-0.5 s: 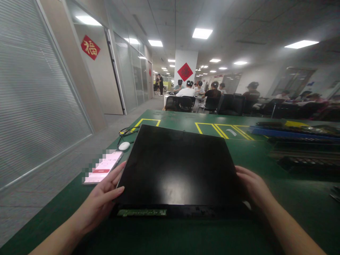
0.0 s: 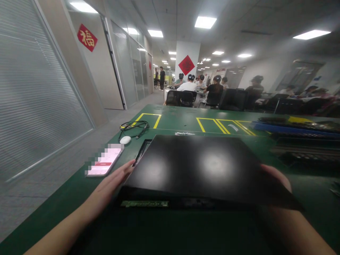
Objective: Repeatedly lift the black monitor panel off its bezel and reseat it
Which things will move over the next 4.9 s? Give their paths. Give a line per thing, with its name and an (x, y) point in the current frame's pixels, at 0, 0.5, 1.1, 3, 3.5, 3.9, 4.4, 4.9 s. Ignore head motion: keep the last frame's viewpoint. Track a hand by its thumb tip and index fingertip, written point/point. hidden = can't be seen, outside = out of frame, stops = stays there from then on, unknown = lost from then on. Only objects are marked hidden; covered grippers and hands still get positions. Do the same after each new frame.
black monitor panel: (201, 165) (267, 151) (262, 157) hidden hidden (192, 167) (164, 160) (175, 162)
left hand: (124, 168)/(134, 160) (141, 190)/(148, 177) (140, 193)/(147, 178) (137, 184)/(143, 171) (122, 164)/(134, 161) (119, 172)/(130, 159) (104, 165)/(113, 151) (124, 171)/(131, 155)
right hand: (260, 168)/(264, 168) (285, 168)/(289, 164) (277, 172)/(285, 172) unknown

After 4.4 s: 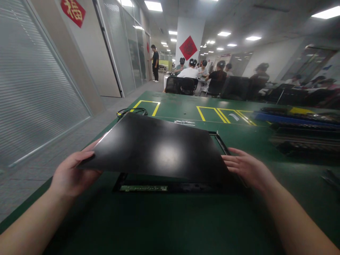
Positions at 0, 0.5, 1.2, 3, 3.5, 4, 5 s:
black monitor panel: (162, 146) (173, 149) (179, 152) stops
left hand: (99, 149)/(109, 137) (121, 156)/(129, 141) (129, 160)/(136, 148) (135, 165)/(137, 150) stops
right hand: (233, 158)/(228, 149) (237, 155)/(237, 152) (236, 155)/(237, 157) unknown

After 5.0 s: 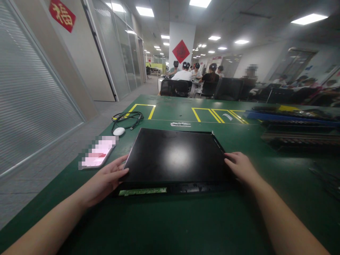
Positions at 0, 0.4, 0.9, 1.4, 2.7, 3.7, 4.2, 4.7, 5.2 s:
left hand: (132, 170)/(134, 153) (132, 170)/(134, 153) (133, 170)/(135, 156) (134, 169)/(134, 157) (127, 186)/(135, 167) (127, 184)/(136, 171) (127, 174)/(133, 165) (128, 174)/(131, 164) (129, 170)/(127, 161)

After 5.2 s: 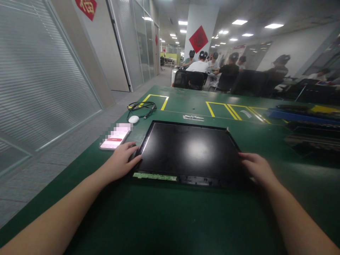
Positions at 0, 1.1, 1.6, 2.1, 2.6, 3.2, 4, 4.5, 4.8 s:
left hand: (142, 156)/(141, 147) (139, 149)/(142, 140) (139, 150)/(141, 141) (141, 152)/(141, 141) (142, 153)/(140, 141) (142, 154)/(140, 141) (141, 154)/(141, 142) (141, 152)/(139, 140) (146, 156)/(144, 140)

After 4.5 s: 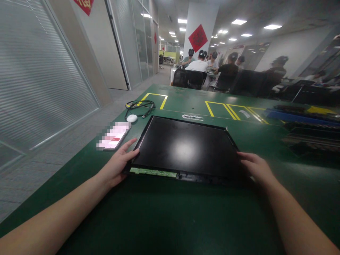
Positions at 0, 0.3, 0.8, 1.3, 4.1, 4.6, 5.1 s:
black monitor panel: (189, 145) (190, 145) (189, 145) (187, 146) hidden hidden (269, 144)
left hand: (139, 152)/(137, 139) (144, 156)/(143, 140) (146, 156)/(146, 140) (143, 154)/(144, 139) (143, 163)/(148, 151) stops

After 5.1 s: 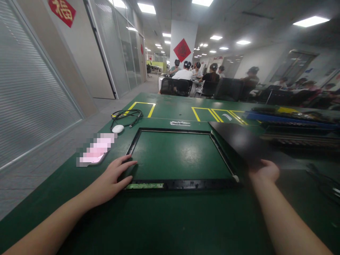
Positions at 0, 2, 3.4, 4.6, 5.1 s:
black monitor panel: (249, 144) (246, 144) (182, 150) (169, 150) (174, 151)
left hand: (131, 176)/(137, 162) (136, 183)/(140, 163) (105, 155)/(118, 145) (115, 155)/(124, 144) (124, 160)/(129, 148)
right hand: (260, 161)/(265, 161) (259, 160)/(263, 157) (235, 156)/(231, 154) (227, 157)/(227, 154) (228, 157)/(229, 155)

